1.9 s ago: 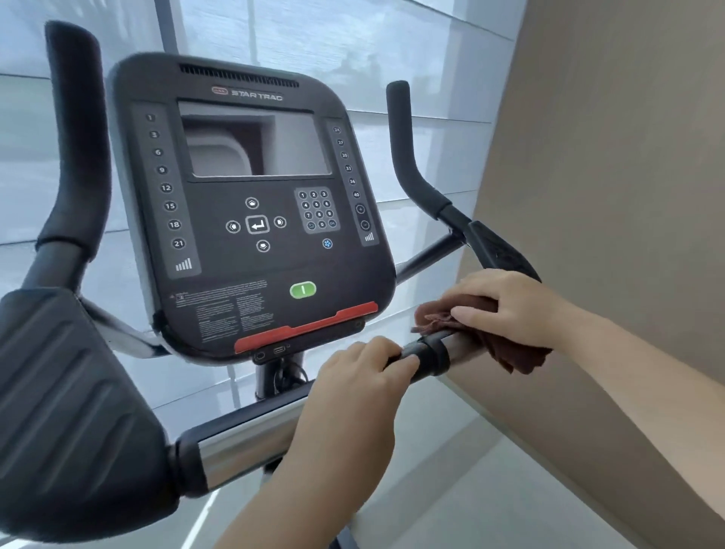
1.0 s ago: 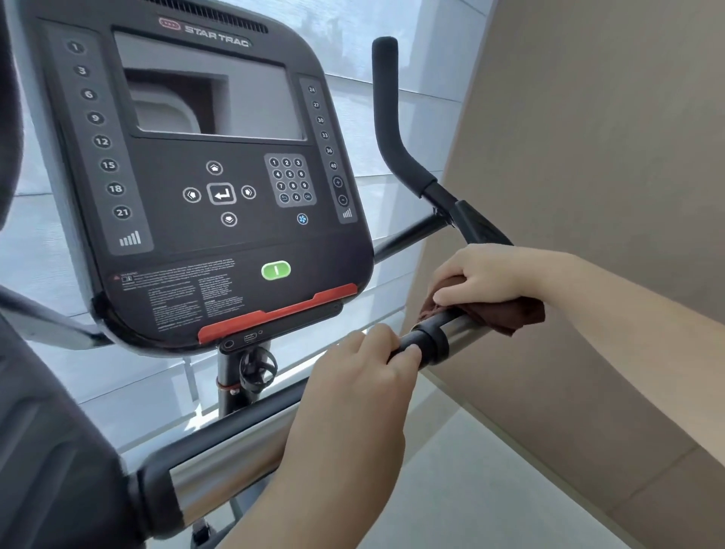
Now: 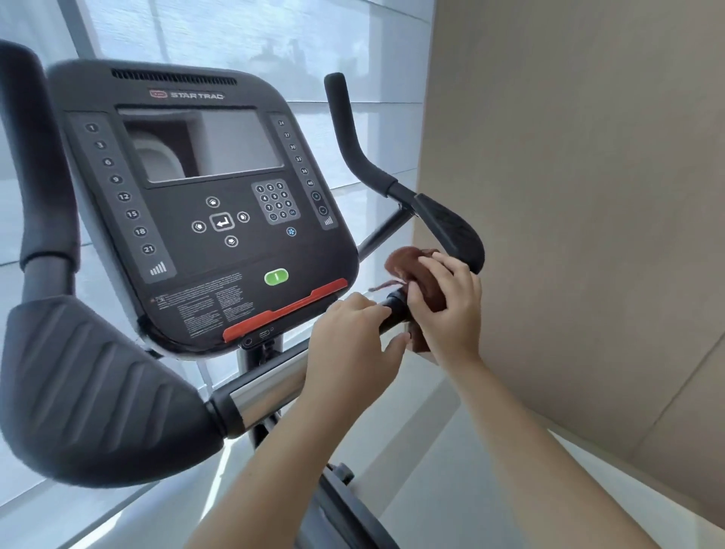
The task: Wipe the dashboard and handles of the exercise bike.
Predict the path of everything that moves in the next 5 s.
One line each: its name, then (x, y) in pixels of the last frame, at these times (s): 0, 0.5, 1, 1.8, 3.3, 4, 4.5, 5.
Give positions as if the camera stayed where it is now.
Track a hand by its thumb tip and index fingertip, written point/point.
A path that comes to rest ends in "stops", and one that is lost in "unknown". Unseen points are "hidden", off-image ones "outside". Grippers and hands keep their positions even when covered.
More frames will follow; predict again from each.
brown cleaning cloth: (420, 285) (449, 340) outside hidden (723, 279) (516, 199) (399, 132) (368, 135)
left hand: (409, 321)/(398, 301) (390, 370)/(399, 347) outside unknown
right hand: (412, 281)/(418, 261) (441, 336)/(450, 303) outside unknown

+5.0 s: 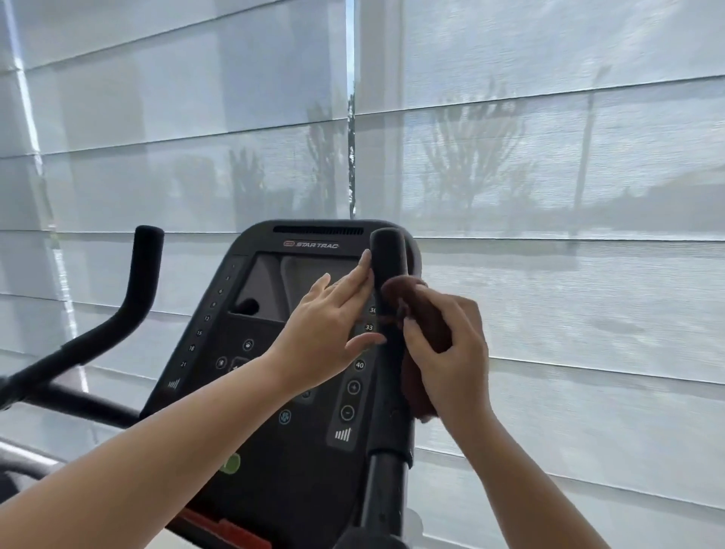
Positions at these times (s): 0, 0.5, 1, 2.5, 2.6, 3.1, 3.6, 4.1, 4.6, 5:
brown cleaning cloth: (421, 331) (424, 327) (414, 329) (399, 536) outside outside outside outside outside outside
left hand: (380, 339)/(371, 274) (380, 344)/(374, 272) (379, 347)/(375, 271) outside outside outside outside outside outside outside
right hand: (404, 318)/(408, 287) (406, 317)/(409, 285) (396, 321)/(399, 288) (372, 483)/(333, 459) outside/(314, 547) outside outside outside outside outside

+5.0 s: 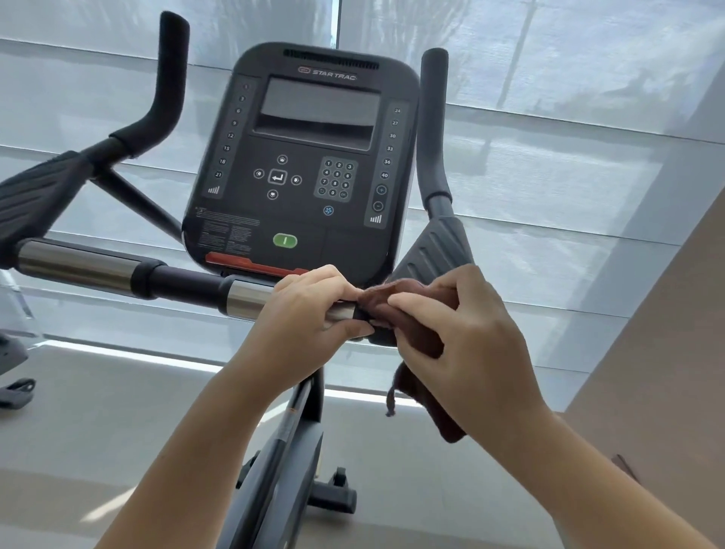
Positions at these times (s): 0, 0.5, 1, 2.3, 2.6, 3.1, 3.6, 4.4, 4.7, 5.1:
brown cleaning cloth: (415, 334) (437, 298) (472, 268) (458, 232) (445, 185) (445, 166) (444, 127) (449, 104) (449, 156) (448, 182)
left hand: (370, 323)/(365, 302) (371, 326)/(365, 298) (400, 339)/(370, 300) (488, 317)/(451, 249) (473, 319)/(455, 245) (468, 319)/(460, 243) (447, 264)/(441, 210) (455, 262)/(460, 204) (456, 262)/(461, 204) (453, 260)/(450, 206)
right hand: (388, 319)/(387, 300) (418, 267)/(410, 247) (463, 230)/(457, 209) (458, 210)/(460, 188) (454, 160)/(450, 145) (455, 144)/(453, 128) (454, 100)/(452, 82) (456, 81)/(455, 68) (448, 136)/(450, 122) (446, 161)/(452, 141)

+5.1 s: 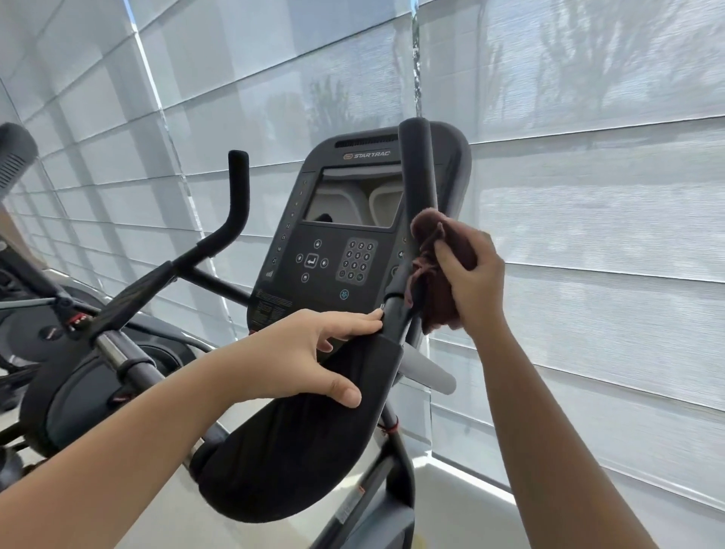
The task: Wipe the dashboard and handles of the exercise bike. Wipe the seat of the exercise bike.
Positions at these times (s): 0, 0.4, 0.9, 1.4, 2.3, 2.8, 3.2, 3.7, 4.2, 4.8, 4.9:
brown cleaning cloth: (435, 272) (423, 297) (395, 414) (315, 508) (239, 507) (235, 505) (252, 486) outside outside outside outside
left hand: (362, 400)/(389, 317) (364, 395)/(389, 318) (324, 434)/(350, 355) (269, 459)/(291, 407) (204, 470)/(221, 437) (208, 471)/(218, 443) (206, 472)/(221, 437) (191, 499)/(201, 445) outside outside outside
right hand: (432, 246)/(434, 222) (425, 267)/(426, 246) (385, 365)/(378, 348) (332, 476)/(352, 444) (251, 490)/(283, 478) (224, 462)/(265, 460) (242, 446)/(268, 436) outside/(230, 524) outside outside outside

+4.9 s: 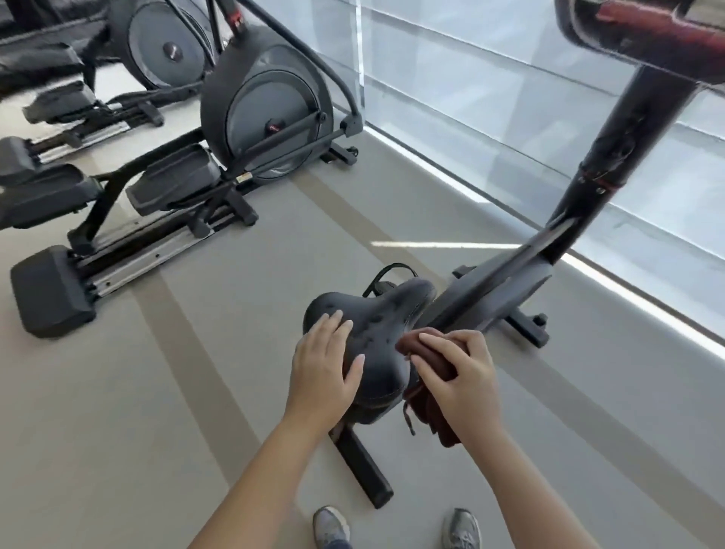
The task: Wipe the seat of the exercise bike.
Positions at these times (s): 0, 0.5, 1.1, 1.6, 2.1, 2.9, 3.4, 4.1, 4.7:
brown cleaning cloth: (428, 376) (394, 321) (417, 292) (426, 299) (427, 304) (408, 365) (371, 405) (392, 406) (347, 396)
left hand: (359, 359)/(348, 324) (351, 361)/(344, 297) (347, 377)/(343, 305) (344, 381)/(344, 306) (342, 380)/(345, 303) (345, 377)/(346, 302) (349, 373)/(345, 308) (331, 363)/(349, 305) (320, 350)/(356, 307)
right hand: (414, 357)/(419, 335) (386, 300)/(393, 288) (412, 272)/(419, 265) (427, 275)/(434, 265) (427, 284)/(434, 271) (401, 345)/(403, 330) (386, 386)/(398, 383) (411, 390)/(421, 391) (363, 396)/(375, 407)

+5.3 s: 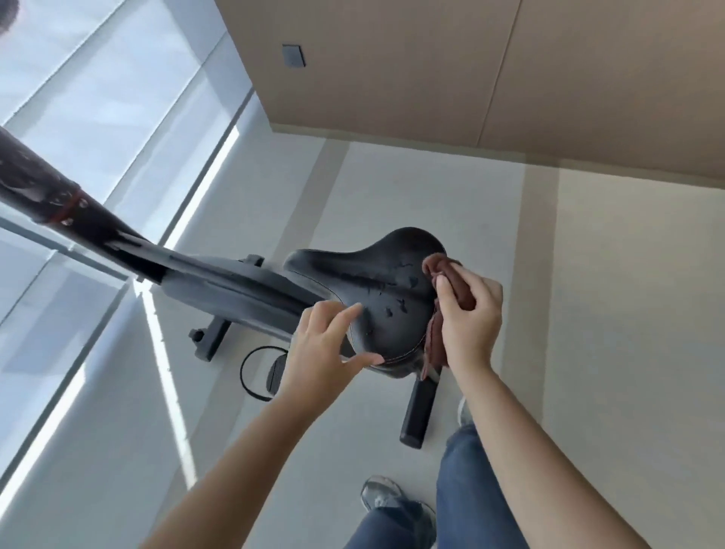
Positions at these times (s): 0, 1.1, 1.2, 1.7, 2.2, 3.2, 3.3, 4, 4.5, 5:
brown cleaning cloth: (442, 303) (423, 256) (417, 267) (375, 286) (382, 286) (415, 278) (418, 269) (352, 315) (315, 299) (311, 292)
left hand: (380, 357)/(357, 305) (359, 324)/(354, 258) (355, 319)/(353, 257) (315, 289)/(324, 250) (304, 279)/(308, 246) (341, 289)/(353, 250) (341, 289)/(352, 250) (300, 277)/(317, 248) (255, 274)/(270, 255) (267, 280)/(281, 256)
right hand: (441, 278)/(448, 262) (406, 244)/(410, 233) (400, 264)/(405, 251) (357, 290)/(362, 281) (366, 289)/(370, 276) (405, 245)/(415, 234) (405, 236)/(415, 225) (339, 312)/(340, 300) (299, 294)/(305, 293) (282, 286)/(297, 285)

